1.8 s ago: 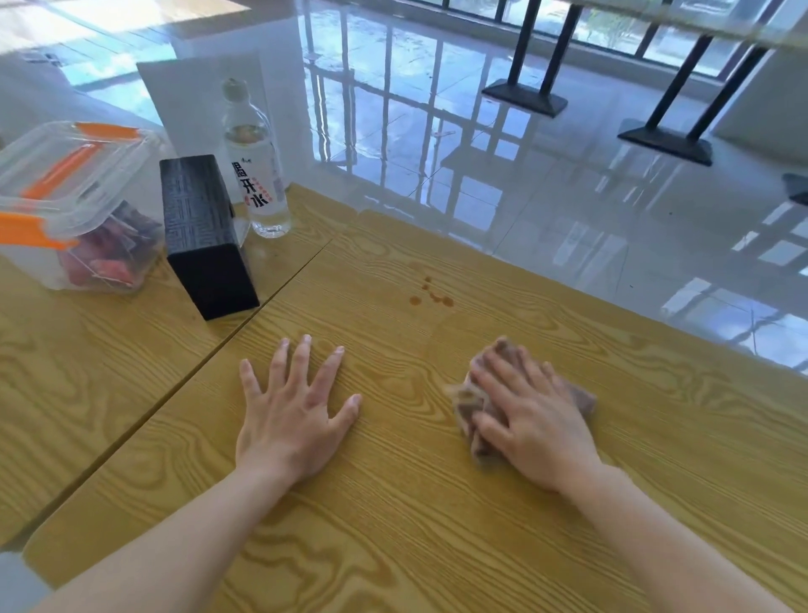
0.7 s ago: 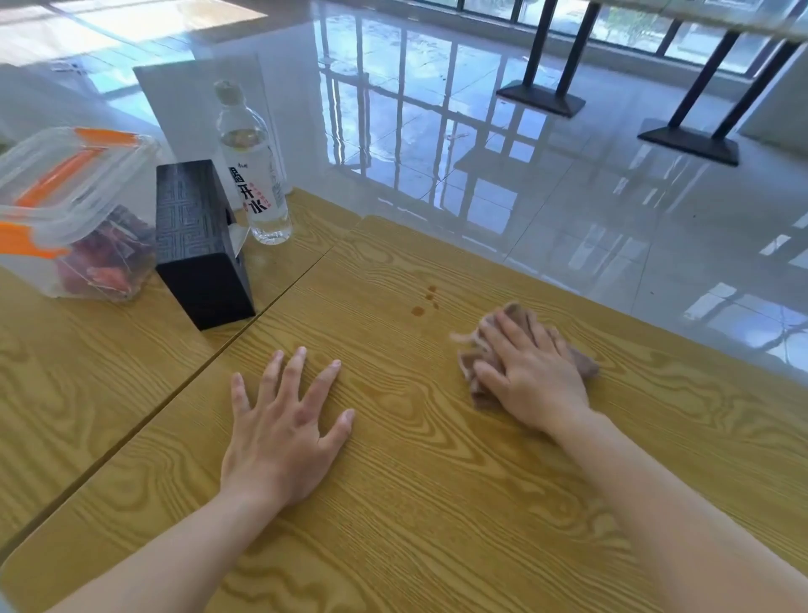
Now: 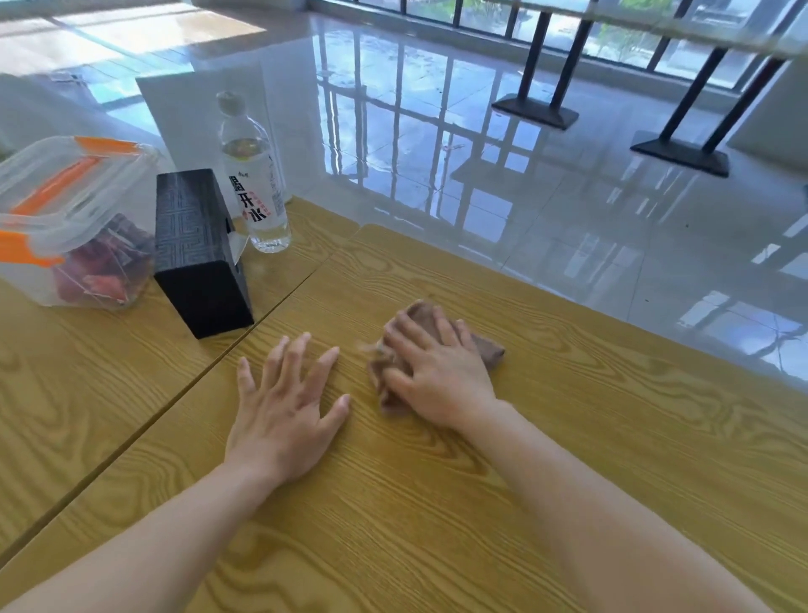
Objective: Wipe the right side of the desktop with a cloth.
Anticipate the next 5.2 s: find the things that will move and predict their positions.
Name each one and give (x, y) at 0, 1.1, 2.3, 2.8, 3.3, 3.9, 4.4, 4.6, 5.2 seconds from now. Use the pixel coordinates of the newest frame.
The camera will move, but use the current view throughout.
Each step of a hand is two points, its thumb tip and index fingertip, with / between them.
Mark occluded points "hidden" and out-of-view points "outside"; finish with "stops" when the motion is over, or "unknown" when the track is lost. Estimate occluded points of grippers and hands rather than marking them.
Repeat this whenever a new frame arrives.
brown cloth: (427, 354) (375, 286) (557, 470) (614, 610) outside (455, 392) (565, 557) (540, 550) (455, 531)
left hand: (348, 392)/(333, 347) (350, 391)/(329, 343) (347, 398)/(335, 359) outside/(356, 514) outside/(338, 514) (226, 545)/(239, 461) (224, 550)/(238, 470) (237, 556)/(239, 482) (455, 603)/(461, 489)
right hand: (389, 364)/(391, 320) (332, 288)/(336, 260) (509, 500)/(510, 435) outside/(574, 593) outside (366, 399)/(400, 363) (484, 576)/(518, 503) (475, 536)/(530, 484) (503, 585)/(532, 504)

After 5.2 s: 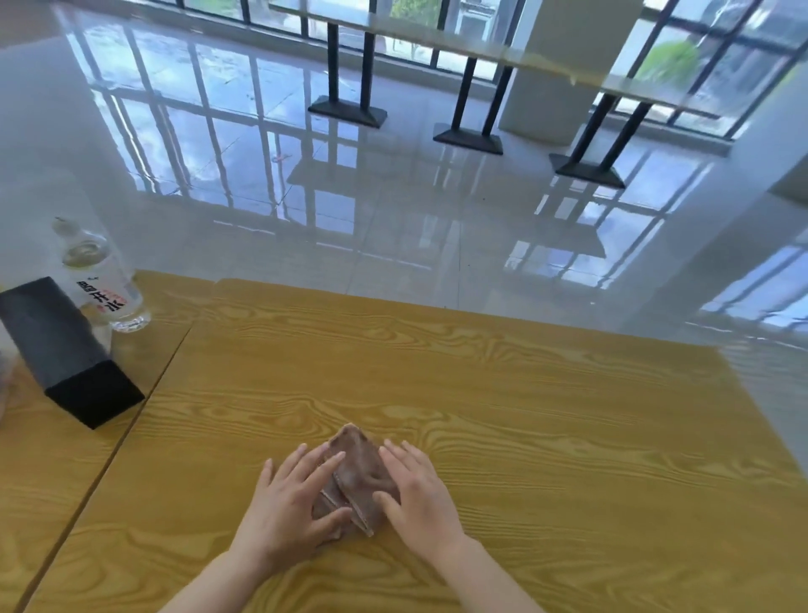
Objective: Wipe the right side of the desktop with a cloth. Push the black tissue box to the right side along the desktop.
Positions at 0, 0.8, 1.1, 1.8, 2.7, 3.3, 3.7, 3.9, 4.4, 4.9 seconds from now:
brown cloth: (355, 482) (247, 489) (114, 510) outside outside stops
black tissue box: (66, 353) (66, 353) (66, 353) (66, 353) (81, 348) (145, 375) (234, 380) (290, 391) (438, 409) (556, 423)
left hand: (349, 508)/(341, 449) (213, 514)/(227, 509) (65, 586)/(72, 569) outside (23, 348)/(50, 290) (62, 365)/(104, 309) (159, 381)/(196, 323) (229, 395)/(263, 335) (404, 409)/(439, 357) (548, 408)/(588, 365)
right hand: (376, 489)/(383, 439) (265, 543)/(263, 516) (143, 543)/(139, 521) outside (21, 390)/(108, 317) (116, 397)/(147, 329) (219, 413)/(248, 338) (291, 429)/(313, 354) (463, 461)/(479, 391) (609, 469)/(628, 405)

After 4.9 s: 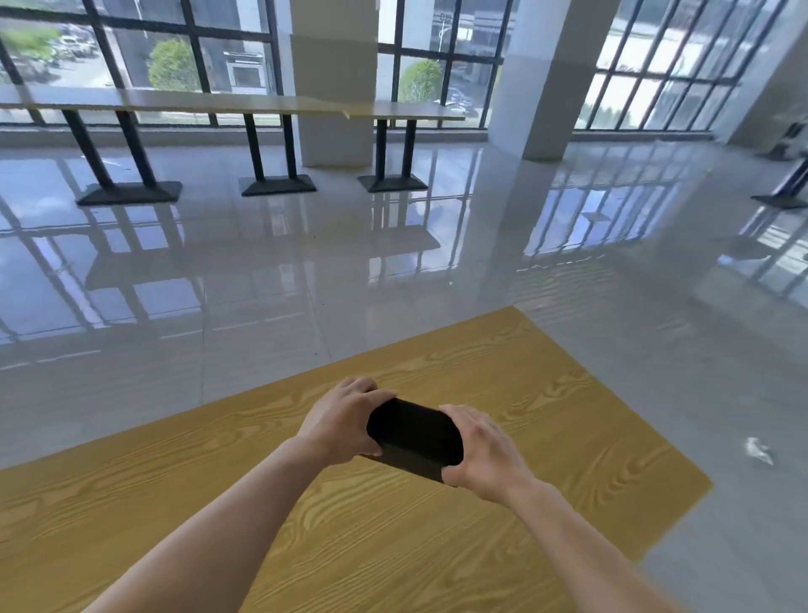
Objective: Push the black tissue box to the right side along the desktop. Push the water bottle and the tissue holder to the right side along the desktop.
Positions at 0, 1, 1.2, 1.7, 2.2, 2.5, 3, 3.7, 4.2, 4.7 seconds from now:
black tissue box: (414, 437) (498, 352) (497, 359) (481, 377) (480, 362) (482, 354) (490, 346) stops
left hand: (384, 444)/(399, 389) (504, 324)/(513, 297) (503, 328)/(511, 301) (492, 342)/(501, 314) (501, 328)/(494, 298) (476, 334)/(463, 303) (358, 412)/(337, 365) outside outside outside
right hand: (443, 469)/(440, 406) (544, 338)/(540, 307) (544, 340)/(540, 312) (532, 355)/(528, 325) (523, 334)/(525, 304) (504, 333)/(501, 299) (396, 390)/(388, 341) (69, 600)/(57, 513) outside outside

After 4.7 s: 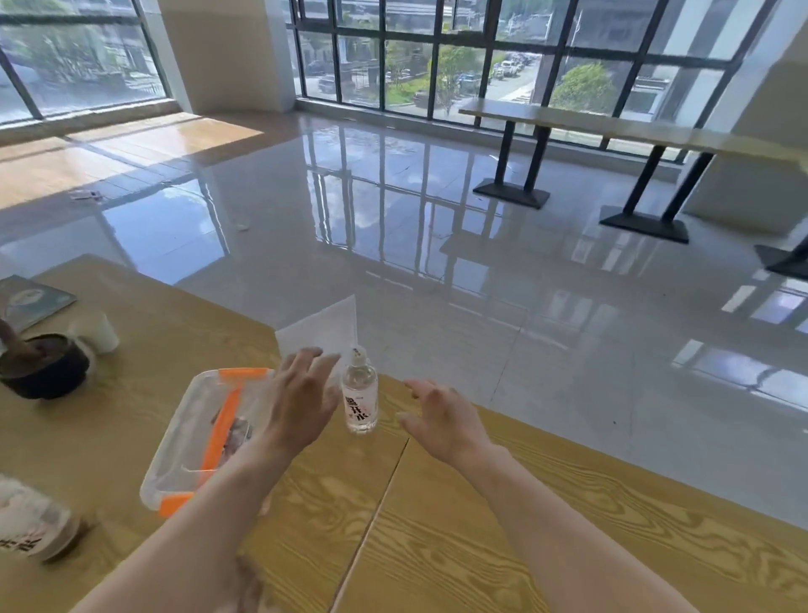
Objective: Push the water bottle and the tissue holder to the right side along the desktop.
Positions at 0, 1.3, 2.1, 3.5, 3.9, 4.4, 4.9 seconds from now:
clear water bottle: (360, 392) (449, 443) outside outside outside outside outside
white acrylic sign holder: (322, 335) (390, 361) (618, 549) outside outside outside outside
left hand: (329, 394)/(331, 362) (353, 334)/(365, 330) (622, 533)/(633, 527) outside outside outside outside
right hand: (401, 413)/(408, 380) (458, 407)/(459, 393) outside outside outside outside unknown

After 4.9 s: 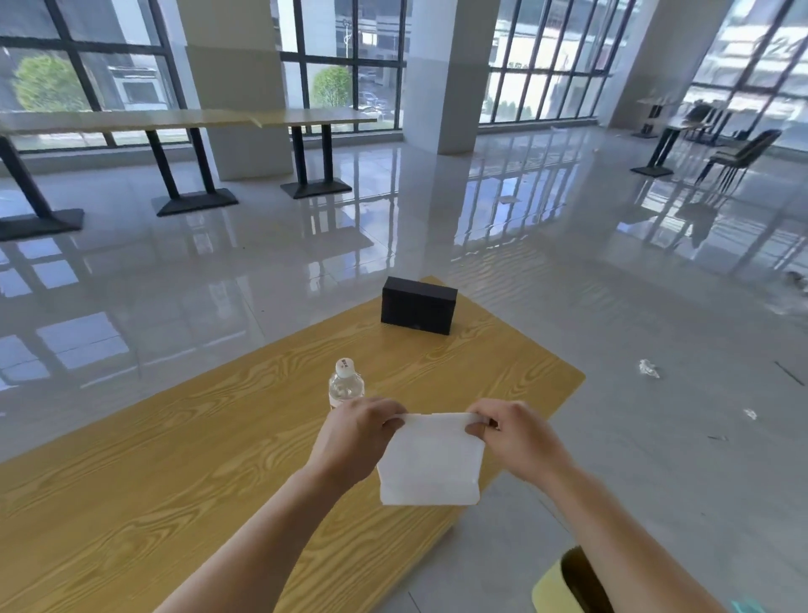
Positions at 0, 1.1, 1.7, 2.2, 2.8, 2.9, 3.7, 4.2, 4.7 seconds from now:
white acrylic sign holder: (431, 458) (500, 323) (496, 282) (478, 280) (465, 273) (461, 271) (449, 263) stops
left hand: (396, 414)/(403, 415) (460, 304)/(457, 292) (425, 338)/(396, 334) stops
right hand: (472, 427)/(469, 429) (526, 305)/(529, 307) (521, 277)/(523, 280) (499, 275)/(505, 277) (483, 272)/(492, 278) (479, 270)/(488, 276) (465, 261)/(473, 266) stops

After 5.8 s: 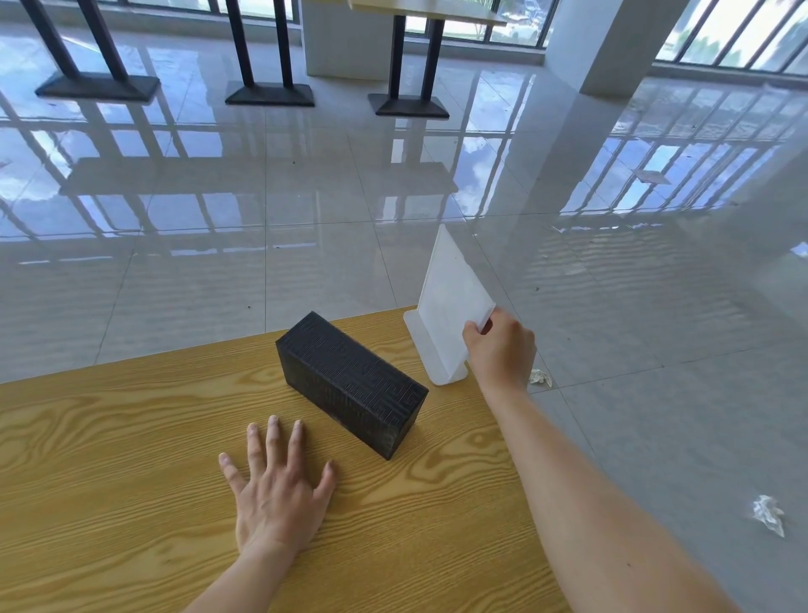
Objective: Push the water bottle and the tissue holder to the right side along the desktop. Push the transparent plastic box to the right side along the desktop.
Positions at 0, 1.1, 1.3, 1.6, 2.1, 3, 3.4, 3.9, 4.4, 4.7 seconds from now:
left hand: (333, 459)/(295, 421) (319, 452)/(283, 406) (310, 480)/(273, 417) (195, 573)/(126, 485) unknown
right hand: (475, 322)/(482, 338) (481, 376)/(492, 361) (469, 389)/(480, 357) (328, 456)/(349, 385) outside unknown

